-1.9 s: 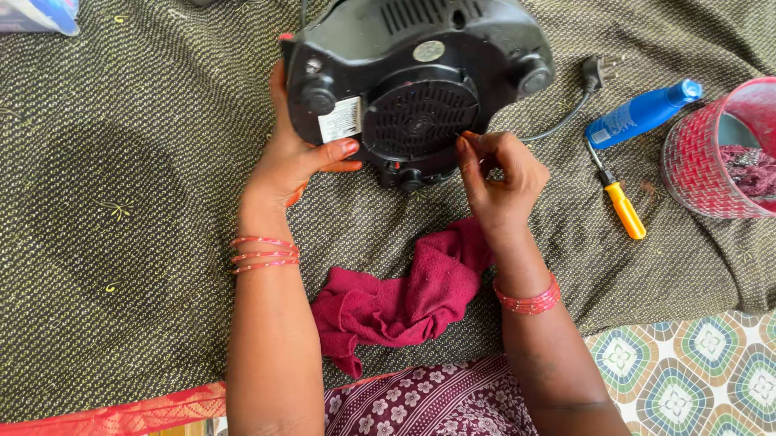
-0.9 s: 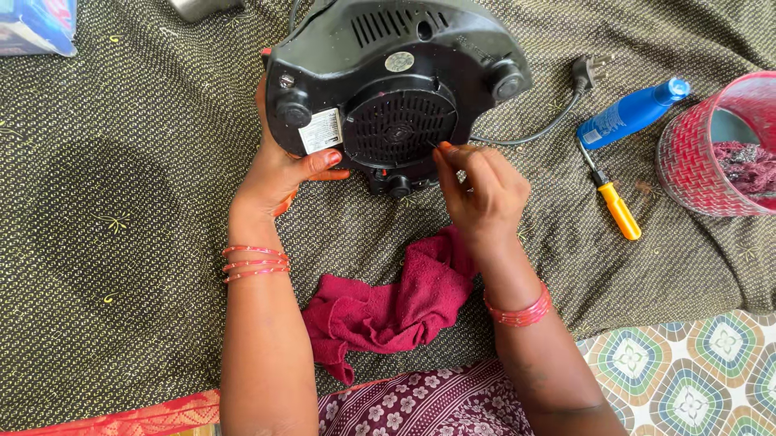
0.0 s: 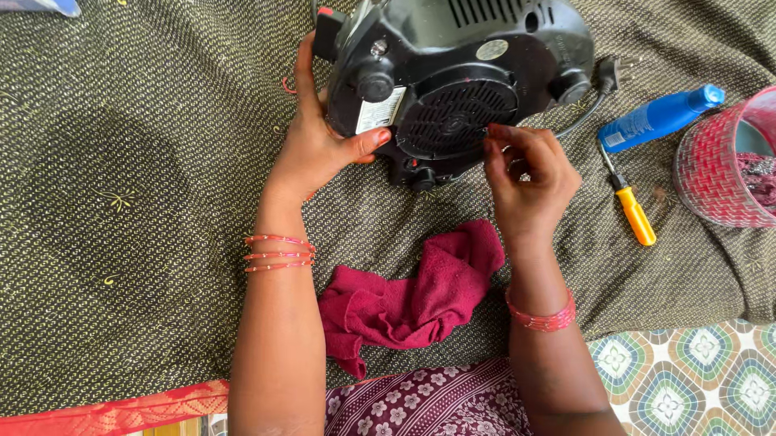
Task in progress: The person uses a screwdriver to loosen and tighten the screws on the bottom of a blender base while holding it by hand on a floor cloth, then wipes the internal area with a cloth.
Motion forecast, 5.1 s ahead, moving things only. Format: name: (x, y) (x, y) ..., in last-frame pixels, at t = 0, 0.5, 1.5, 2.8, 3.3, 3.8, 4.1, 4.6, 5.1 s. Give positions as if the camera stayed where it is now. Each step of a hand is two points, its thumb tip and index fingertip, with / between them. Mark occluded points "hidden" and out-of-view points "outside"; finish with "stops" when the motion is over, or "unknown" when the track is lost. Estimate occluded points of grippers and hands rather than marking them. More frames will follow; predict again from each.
thin metal pin: (485, 130) (493, 128) (481, 117) (483, 123) (473, 116) (475, 120) (467, 114) (471, 110) (455, 114)
right hand: (492, 141)/(499, 132) (501, 139)/(505, 126) (482, 132)/(492, 115) (476, 133)/(499, 118) (469, 128)/(486, 121) (468, 128)/(487, 130) (466, 123)/(481, 125) (474, 121)/(478, 119) (458, 122)/(472, 120)

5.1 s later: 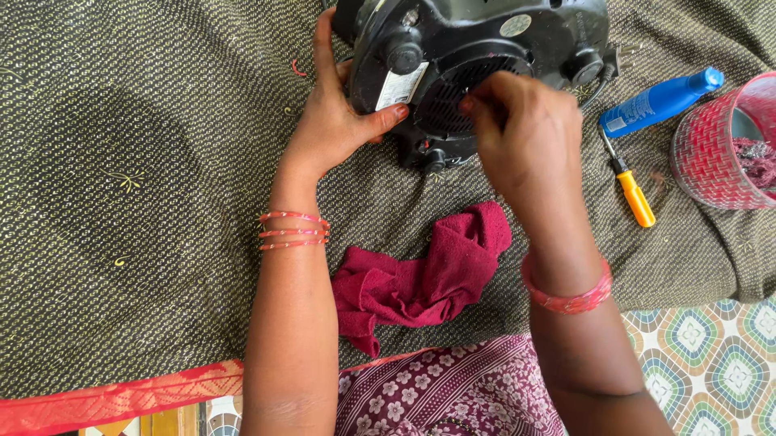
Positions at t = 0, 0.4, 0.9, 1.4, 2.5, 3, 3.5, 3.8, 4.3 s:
black blender base: (473, 58) (473, 60) (468, 64) (462, 62) (431, 69) (452, 63) (468, 66) (467, 66) (461, 58)
thin metal pin: (467, 93) (468, 95) (469, 97) (531, 93) hidden (440, 147) (385, 207) hidden hidden
left hand: (402, 113)/(323, 10) (409, 112)/(324, 12) (407, 112)/(323, 13) (391, 123)/(317, 12) (370, 128)/(356, 76) (379, 124)/(299, 17) (389, 125)/(309, 17) (394, 125)/(311, 18) (386, 122)/(307, 11)
right hand: (469, 101)/(483, 101) (482, 92)/(487, 89) (460, 114)/(475, 118) (539, 95)/(552, 98) (463, 156)/(469, 142) (451, 183)/(435, 173) (397, 203)/(408, 189) (379, 207)/(395, 200) (382, 206)/(385, 192)

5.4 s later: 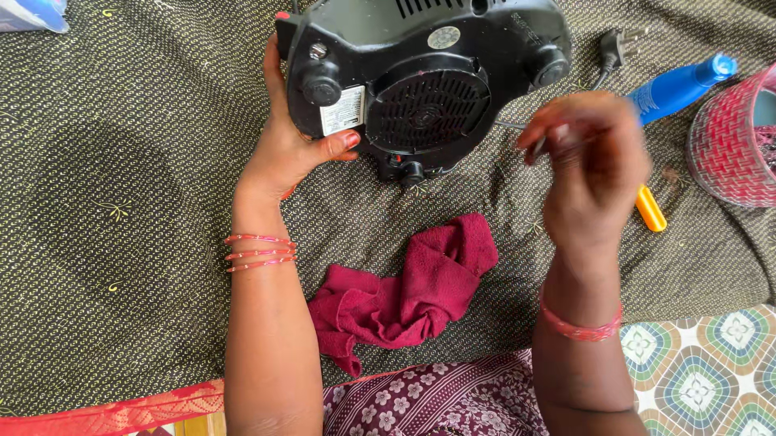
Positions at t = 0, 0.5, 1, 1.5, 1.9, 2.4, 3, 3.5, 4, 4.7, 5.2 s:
thin metal pin: (514, 127) (476, 134) (437, 123) (432, 115) (432, 112) (430, 113) (426, 125) (434, 113) stops
right hand: (540, 115)/(536, 124) (488, 148)/(495, 141) (449, 135)/(459, 131) (442, 127)/(456, 130) (439, 122)/(456, 124) (437, 121)/(451, 120) (443, 124)/(450, 116) (445, 127)/(458, 126) (440, 122)/(448, 114) (435, 119)/(445, 115) (450, 110)/(452, 106)

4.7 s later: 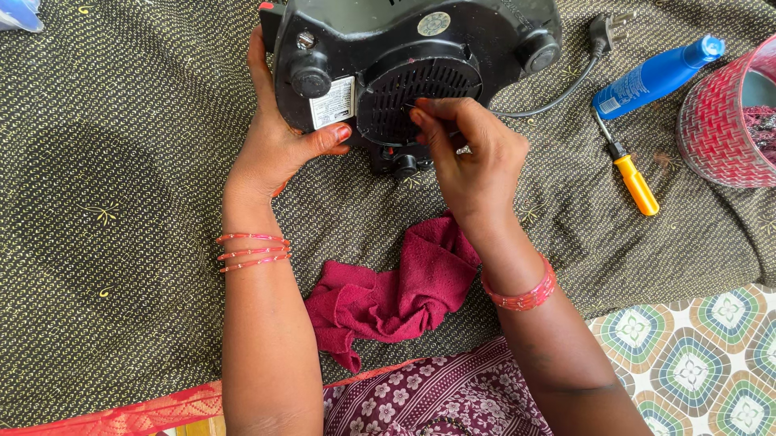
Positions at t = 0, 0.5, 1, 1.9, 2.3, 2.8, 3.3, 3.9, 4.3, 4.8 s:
black blender base: (415, 63) (414, 64) (416, 63) (414, 62) (415, 62) (415, 62) (414, 63) (416, 61) (429, 60) (433, 52)
left hand: (343, 132)/(255, 26) (346, 133)/(256, 28) (345, 132)/(256, 27) (347, 131)/(256, 28) (345, 130)/(257, 32) (347, 131)/(260, 33) (344, 131)/(257, 28) (345, 130)/(253, 29) (357, 124)/(271, 31) (375, 120)/(275, 22)
right hand: (419, 112)/(428, 108) (433, 103)/(435, 98) (427, 103)/(435, 101) (431, 102)/(432, 94) (437, 100)/(441, 99) (424, 105)/(434, 103) (437, 105)/(440, 98) (435, 130)/(439, 123) (420, 126)/(435, 117) (421, 118)/(435, 119)

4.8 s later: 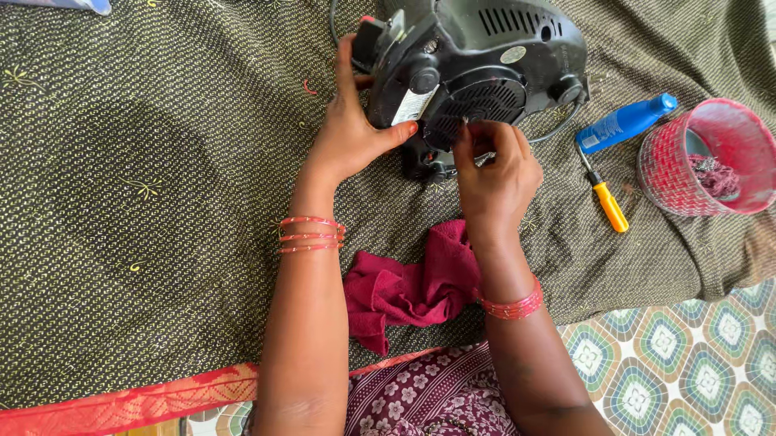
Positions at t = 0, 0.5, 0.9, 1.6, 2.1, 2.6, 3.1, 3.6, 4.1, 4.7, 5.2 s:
black blender base: (473, 76) (470, 73) (454, 69) (431, 66) (450, 81) (455, 87) (457, 87) (456, 87) (454, 89) (447, 81) (435, 79)
thin metal pin: (466, 122) hidden hidden (559, 98) (494, 102) (486, 103) (479, 103) (479, 109) (469, 124) (457, 121) (458, 119)
left hand: (412, 128)/(341, 35) (407, 128)/(337, 36) (394, 128)/(327, 36) (373, 138)/(313, 40) (388, 146)/(314, 42) (389, 150)/(317, 50) (392, 147)/(317, 48) (392, 145)/(317, 47) (391, 148)/(317, 49) (391, 145)/(325, 42) (380, 152)/(364, 93)
right hand: (464, 127)/(477, 129) (687, 319)/(686, 311) (654, 287)/(667, 265) (564, 112)/(588, 99) (499, 116)/(513, 114) (489, 110)/(507, 118) (485, 112)/(502, 118) (480, 120)/(496, 123) (479, 130)/(495, 134) (459, 134)/(477, 138) (453, 135)/(471, 132)

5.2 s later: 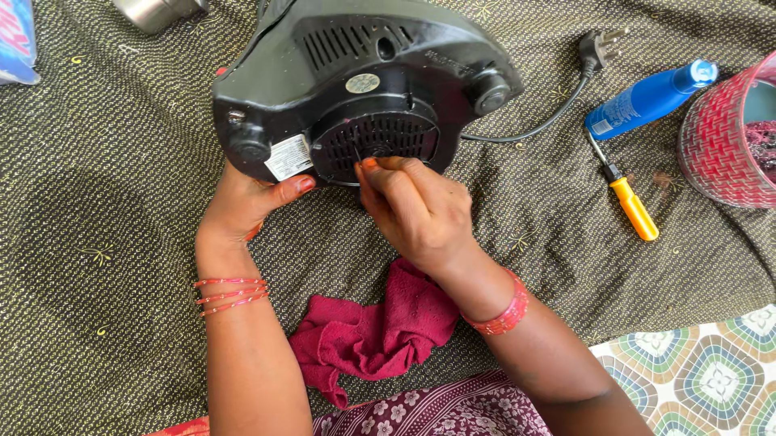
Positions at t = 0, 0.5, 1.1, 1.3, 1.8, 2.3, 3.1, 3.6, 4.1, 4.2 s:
black blender base: (364, 93) (367, 93) (376, 94) (378, 94) (382, 96) (371, 91) (394, 85) (409, 80) (413, 85) (414, 87)
thin metal pin: (359, 155) (364, 160) (361, 162) (358, 151) (388, 163) (402, 201) (432, 153) (405, 174) (400, 161) (399, 162)
left hand: (309, 187)/(289, 122) (312, 185)/(291, 120) (317, 186)/(229, 86) (316, 183)/(229, 85) (318, 184)/(227, 88) (312, 179)/(289, 122) (359, 166)/(242, 84) (355, 166)/(277, 90) (361, 164)/(286, 87) (361, 165)/(287, 88)
right hand: (361, 171)/(372, 170) (365, 173)/(379, 174) (369, 176)/(383, 178) (364, 163)/(376, 167) (406, 169)/(414, 171) (433, 208)/(417, 196) (448, 163)/(454, 155) (410, 182)/(418, 191) (409, 171)/(408, 173) (408, 171)/(406, 173)

